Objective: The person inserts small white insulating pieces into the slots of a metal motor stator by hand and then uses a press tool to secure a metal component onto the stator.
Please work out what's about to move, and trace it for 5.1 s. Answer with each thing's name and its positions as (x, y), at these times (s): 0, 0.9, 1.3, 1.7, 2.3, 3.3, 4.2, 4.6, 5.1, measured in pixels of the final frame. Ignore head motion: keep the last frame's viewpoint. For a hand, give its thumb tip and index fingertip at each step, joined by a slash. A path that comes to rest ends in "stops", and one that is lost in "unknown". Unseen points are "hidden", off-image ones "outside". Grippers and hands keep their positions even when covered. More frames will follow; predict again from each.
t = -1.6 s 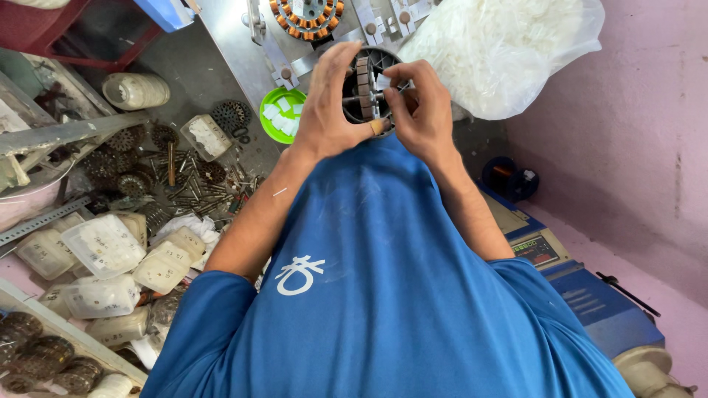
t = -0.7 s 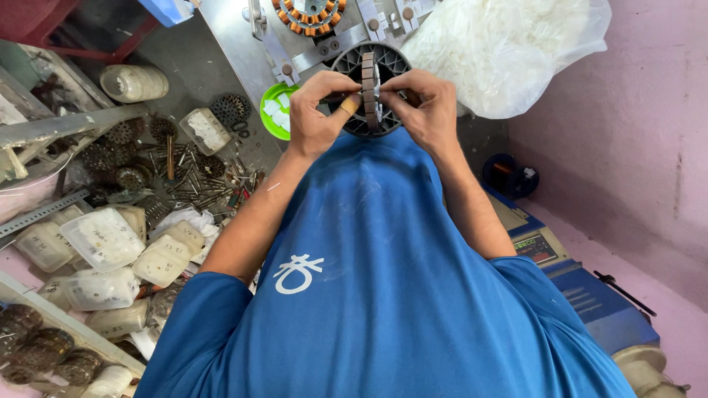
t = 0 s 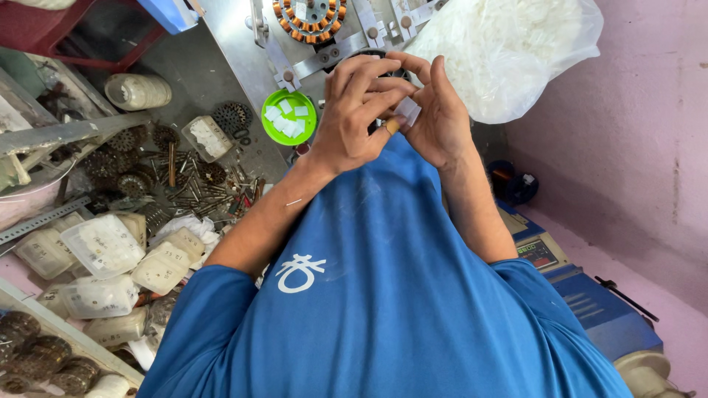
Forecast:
dark slotted metal stator with shaft: (369, 91) (369, 75) (369, 75) (369, 75) (374, 97) (374, 97) (375, 73) stops
small white insulating piece: (407, 111) (387, 110) (389, 106) (388, 110) (386, 82) (380, 94) hidden hidden hidden
left hand: (399, 121)/(404, 95) (376, 104)/(386, 102) (380, 109)/(377, 101) (377, 123)/(378, 113) (393, 139)/(376, 56) (363, 103)/(361, 93) (392, 113)/(393, 88) (391, 111)/(387, 98) (394, 127)/(388, 118)
right hand: (445, 58)/(392, 56) (400, 111)/(402, 107) (396, 108)/(402, 101) (393, 116)/(395, 115) (390, 93)/(393, 76) (387, 101)/(387, 93) (403, 112)/(405, 106) (405, 110)/(406, 104) (401, 122)/(404, 119)

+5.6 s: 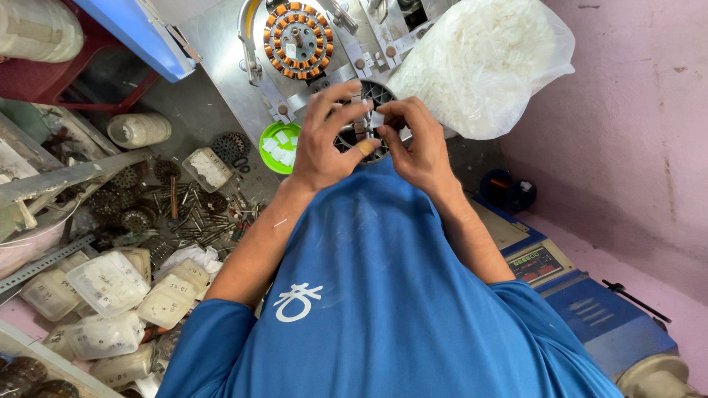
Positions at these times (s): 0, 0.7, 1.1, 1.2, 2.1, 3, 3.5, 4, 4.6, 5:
dark slotted metal stator with shaft: (361, 122) (361, 130) (361, 131) (361, 131) (357, 129) (292, 172) (397, 115) (427, 122) (382, 118) (369, 111)
dark gray plastic spool: (362, 119) (362, 119) (362, 119) (362, 119) (362, 119) (362, 119) (358, 104) (341, 108) (227, 146) (192, 200)
left hand: (374, 144)/(365, 107) (383, 153)/(360, 94) (382, 151)/(358, 95) (384, 151)/(359, 95) (375, 164)/(353, 94) (270, 193)/(275, 153) (338, 110)/(321, 100) (317, 108)/(316, 100) (193, 166)/(195, 160) (185, 225)/(184, 223)
right hand: (381, 128)/(382, 111) (376, 122)/(372, 114) (375, 124)/(371, 116) (374, 123)/(370, 115) (379, 117)/(378, 107) (320, 199)/(316, 189) (398, 151)/(402, 151) (427, 140)/(429, 150) (388, 125)/(391, 137) (374, 110)/(388, 107)

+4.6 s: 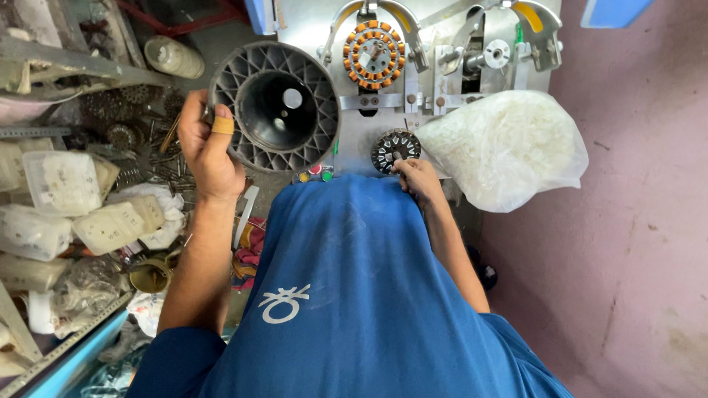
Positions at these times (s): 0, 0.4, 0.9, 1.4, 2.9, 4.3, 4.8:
dark slotted metal stator with shaft: (396, 153) (394, 140) (468, 124) stops
dark gray plastic spool: (273, 108) (202, 137) (229, 152) (207, 109) (131, 132) outside outside
green plastic lid: (304, 131) (304, 131) (324, 136) (333, 118) outside outside outside
left hand: (222, 107)/(226, 102) (174, 155)/(172, 152) (216, 165)/(211, 163) (202, 128)/(194, 128) (141, 158)/(132, 167) outside outside
right hand: (397, 161)/(394, 173) (392, 143)/(405, 146) (350, 156)/(355, 111) (343, 144)/(361, 99) outside outside outside

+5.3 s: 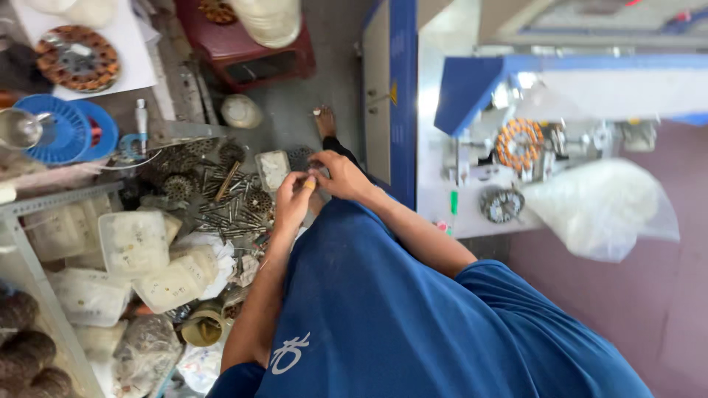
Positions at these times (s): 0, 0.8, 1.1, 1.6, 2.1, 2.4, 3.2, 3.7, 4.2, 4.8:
dark slotted metal stator with shaft: (501, 205) (501, 205) (501, 205) (501, 205) (501, 205) (501, 205) (501, 205) (501, 205) (501, 205) (479, 240)
clear plastic bag of white pieces: (603, 207) (603, 207) (602, 243) outside (564, 338) (570, 316) (599, 338) (599, 338) hidden hidden
teal-handled cutting pliers: hidden hidden hidden (548, 234) (548, 234) (554, 236) (533, 279) (461, 278) (405, 208) (410, 217)
metal hex key: hidden hidden hidden hidden hidden hidden (575, 282) (571, 243) (586, 191) hidden
left hand: (315, 180)/(316, 178) (500, 230)/(498, 219) (549, 286)/(545, 274) (562, 296)/(562, 283) (568, 266)/(574, 247) (588, 252)/(583, 235) (555, 279)/(546, 274) (479, 279)/(478, 273) (409, 221)/(407, 211) (481, 252)/(486, 233)
right hand: (315, 176)/(315, 159) (535, 262)/(546, 253) (594, 289)/(618, 281) outside (573, 357)/(582, 359) (568, 340)/(571, 339) (571, 281)/(575, 280) (564, 249)/(567, 252) (583, 192)/(587, 187) (635, 199)/(640, 195)

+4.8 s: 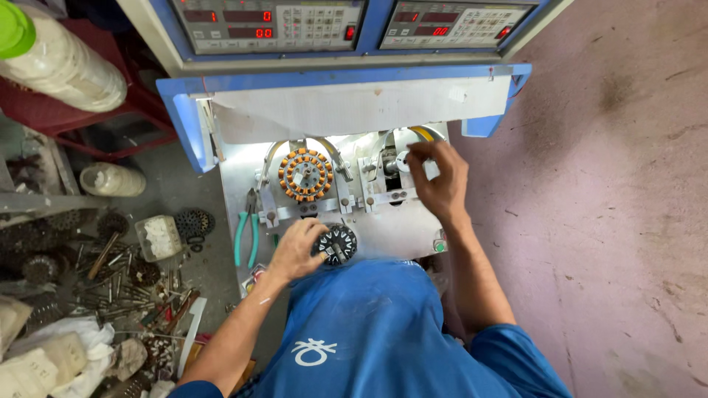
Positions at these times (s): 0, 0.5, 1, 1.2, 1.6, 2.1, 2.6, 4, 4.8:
dark slotted metal stator with shaft: (335, 244) (339, 239) (344, 239) (338, 237) (333, 236) (327, 236) (334, 244) (369, 197) (374, 201)
round steel fixture tool: hidden outside outside (472, 72) (561, 148) (609, 165) (439, 209) (422, 227) (419, 224)
left hand: (322, 253)/(322, 229) (347, 244)/(337, 213) (354, 238)/(343, 213) (352, 237)/(340, 212) (351, 236)/(337, 213) (350, 236)/(334, 214) (357, 231)/(344, 222) (399, 189)/(376, 161) (406, 191)/(383, 162)
right hand: (413, 156)/(413, 150) outside outside (466, 92)/(500, 61) (558, 163)/(590, 139) (611, 197)/(632, 153) (447, 198)/(435, 196) (411, 227)/(436, 217) (406, 224)/(427, 209)

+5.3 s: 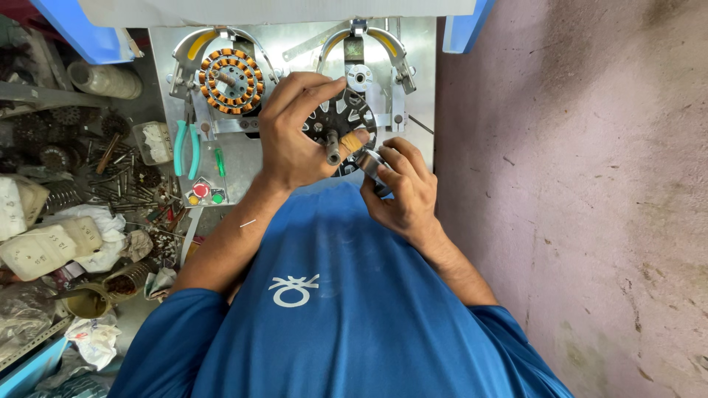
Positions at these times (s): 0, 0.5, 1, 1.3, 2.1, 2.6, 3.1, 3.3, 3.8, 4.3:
dark slotted metal stator with shaft: (338, 132) (340, 124) (336, 142) (341, 149) (335, 155) (335, 155) (340, 154) (338, 156) (253, 151) (250, 153)
round steel fixture tool: (376, 171) (376, 154) (347, 170) (346, 173) (339, 181) (337, 179) (339, 181) (340, 181) (347, 175) (337, 145)
left hand: (364, 129)/(342, 82) (364, 110)/(344, 92) (339, 134)/(333, 122) (339, 133)/(337, 122) (342, 144)/(336, 127) (336, 143)/(333, 131) (343, 147)/(339, 129) (342, 149)/(338, 132) (257, 142)/(242, 123) (261, 157)/(241, 129)
right hand: (369, 167)/(383, 166) (366, 162)/(388, 146) (347, 170)/(364, 155) (346, 173)/(364, 159) (339, 181)/(358, 172) (338, 180)/(355, 169) (339, 180)/(360, 170) (341, 182)/(360, 171) (341, 179)/(349, 156) (340, 154)/(354, 142)

